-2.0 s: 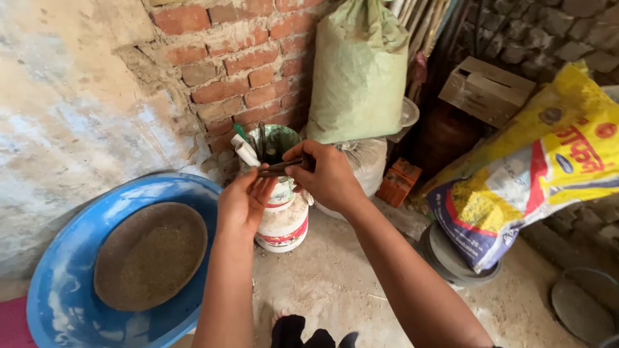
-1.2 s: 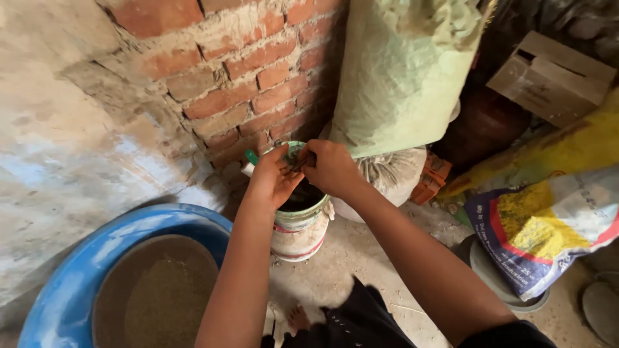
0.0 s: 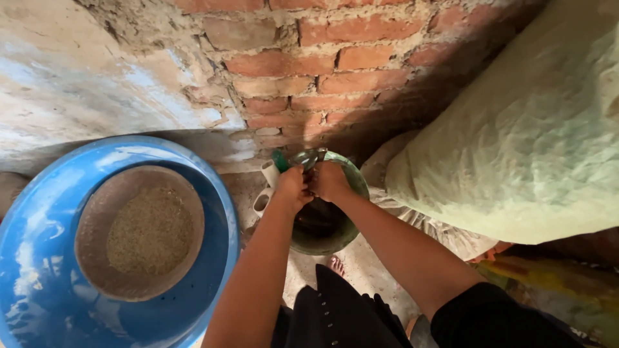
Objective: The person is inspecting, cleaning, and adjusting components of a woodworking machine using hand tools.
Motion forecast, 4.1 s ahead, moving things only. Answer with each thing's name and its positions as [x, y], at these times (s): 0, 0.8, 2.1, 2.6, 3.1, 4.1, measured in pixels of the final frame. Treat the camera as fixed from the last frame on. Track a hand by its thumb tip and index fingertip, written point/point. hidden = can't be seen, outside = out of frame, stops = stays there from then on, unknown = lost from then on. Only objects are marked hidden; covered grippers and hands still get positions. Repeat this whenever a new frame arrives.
left hand: [302, 166]/[310, 173] [300, 160]/[312, 170] outside/[60, 208] unknown
right hand: [308, 185]/[311, 179] [308, 190]/[308, 190] outside unknown

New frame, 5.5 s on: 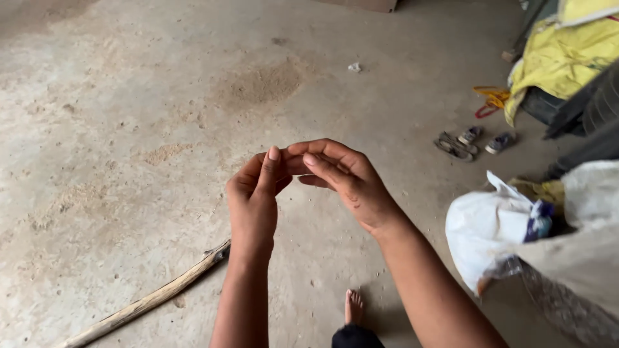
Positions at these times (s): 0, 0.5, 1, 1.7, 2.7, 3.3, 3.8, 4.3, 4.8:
left hand: [276, 150]/[291, 151] [291, 80]/[286, 78] [299, 24]/[277, 26] outside outside outside outside outside outside
right hand: [310, 154]/[292, 153] [312, 73]/[297, 77] [320, 12]/[301, 16] outside outside outside outside outside outside

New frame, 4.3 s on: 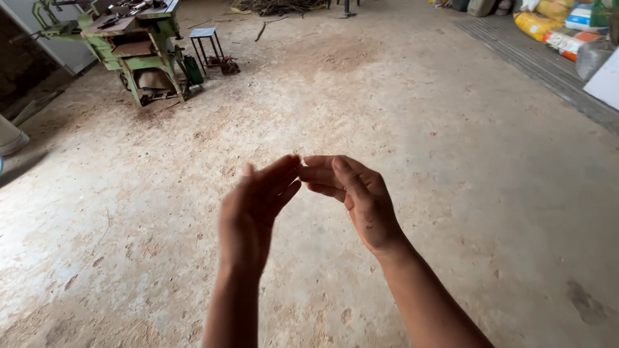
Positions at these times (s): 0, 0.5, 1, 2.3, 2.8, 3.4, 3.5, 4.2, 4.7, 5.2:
left hand: [250, 165]/[288, 158] [247, 116]/[262, 118] [188, 63]/[209, 73] [183, 22]/[177, 20] outside outside outside outside outside outside
right hand: [337, 160]/[307, 161] [277, 125]/[269, 123] [235, 64]/[223, 77] [186, 14]/[180, 19] outside outside outside outside outside outside

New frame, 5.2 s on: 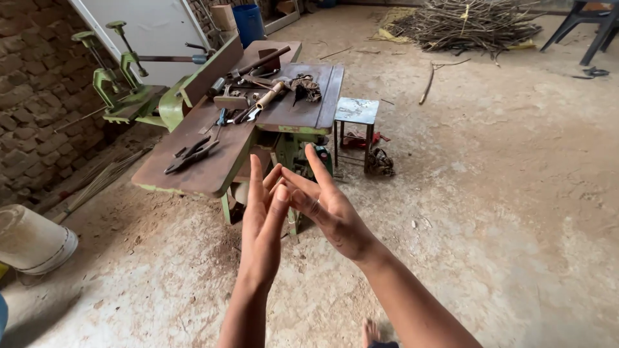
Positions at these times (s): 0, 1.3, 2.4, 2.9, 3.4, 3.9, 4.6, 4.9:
left hand: [279, 189]/[242, 156] [267, 63]/[258, 56] [230, 39]/[219, 33] [238, 41]/[227, 38] [232, 71]/[226, 72] [245, 123]/[241, 123] [243, 122]/[240, 119] [235, 114]/[234, 112]
right hand: [300, 194]/[310, 145] [277, 64]/[264, 57] [239, 42]/[227, 38] [246, 38]/[231, 37] [238, 73]/[229, 74] [250, 116]/[247, 116] [248, 111]/[247, 109] [246, 90]/[247, 91]

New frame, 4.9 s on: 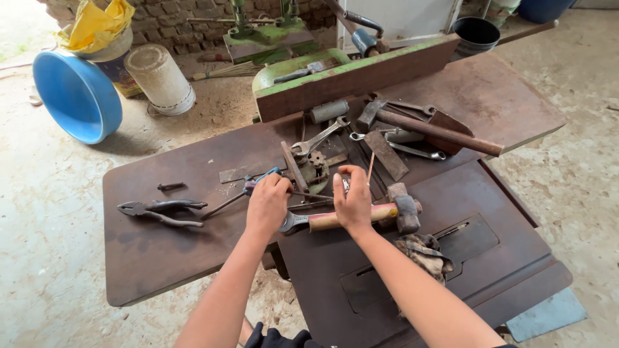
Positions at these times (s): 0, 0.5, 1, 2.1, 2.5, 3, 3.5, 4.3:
purple-handled screwdriver: [305, 195] [276, 174] [294, 174] [273, 175] [275, 173] [264, 173] [271, 174] [279, 198]
left hand: [289, 194]/[287, 190] [268, 177]/[266, 173] [296, 175]/[295, 189] [271, 161]/[280, 165] [273, 164]/[281, 170] [223, 154]/[239, 154] [270, 166]/[284, 165] [291, 197]/[287, 190]
right hand: [335, 175]/[340, 171] [323, 182]/[337, 160] [317, 200]/[317, 186] [309, 194]/[318, 178] [317, 179]/[323, 179] [322, 173]/[321, 198] [317, 180]/[318, 185] [327, 191]/[321, 184]

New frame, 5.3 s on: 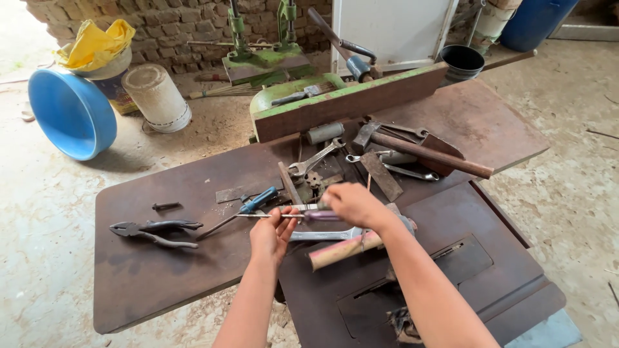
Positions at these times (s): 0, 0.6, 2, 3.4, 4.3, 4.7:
purple-handled screwdriver: [288, 216] [289, 211] [251, 196] [0, 288] outside outside
green-handled screwdriver: [308, 207] [277, 201] [257, 188] [16, 267] outside outside
dirty crumpled rag: [406, 317] [411, 288] [411, 288] [411, 288] hidden hidden
left hand: [274, 210]/[279, 209] [275, 198]/[272, 195] [259, 186]/[257, 181] outside outside outside
right hand: [325, 202]/[328, 202] [311, 213]/[305, 209] [301, 190]/[297, 190] [98, 197]/[70, 216] outside outside

